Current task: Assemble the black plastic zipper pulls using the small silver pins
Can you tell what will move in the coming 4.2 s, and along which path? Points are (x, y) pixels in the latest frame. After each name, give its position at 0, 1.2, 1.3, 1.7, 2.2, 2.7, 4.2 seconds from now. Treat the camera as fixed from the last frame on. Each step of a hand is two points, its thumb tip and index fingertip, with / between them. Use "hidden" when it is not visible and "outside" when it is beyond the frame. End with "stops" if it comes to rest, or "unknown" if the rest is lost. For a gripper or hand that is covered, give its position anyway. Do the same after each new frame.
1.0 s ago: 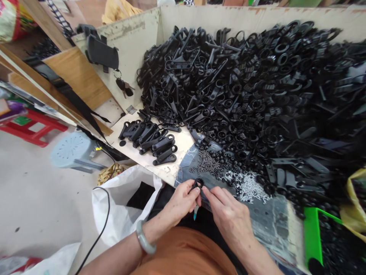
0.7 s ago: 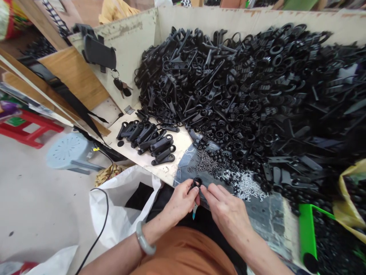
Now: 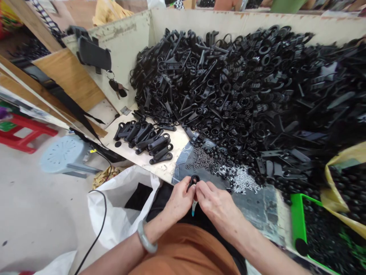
black plastic zipper pull with ring end: (194, 186) (203, 181) (201, 180) (198, 176) (197, 178) (204, 175) (187, 174)
flat black plastic cover piece: hidden hidden hidden hidden (263, 161) (209, 185) (188, 181)
right hand: (204, 191)/(198, 193) (253, 143)/(248, 140) (253, 142)/(250, 137) (274, 167)/(270, 170) (266, 160)/(266, 166) (216, 186)/(210, 180) (203, 177)/(201, 178)

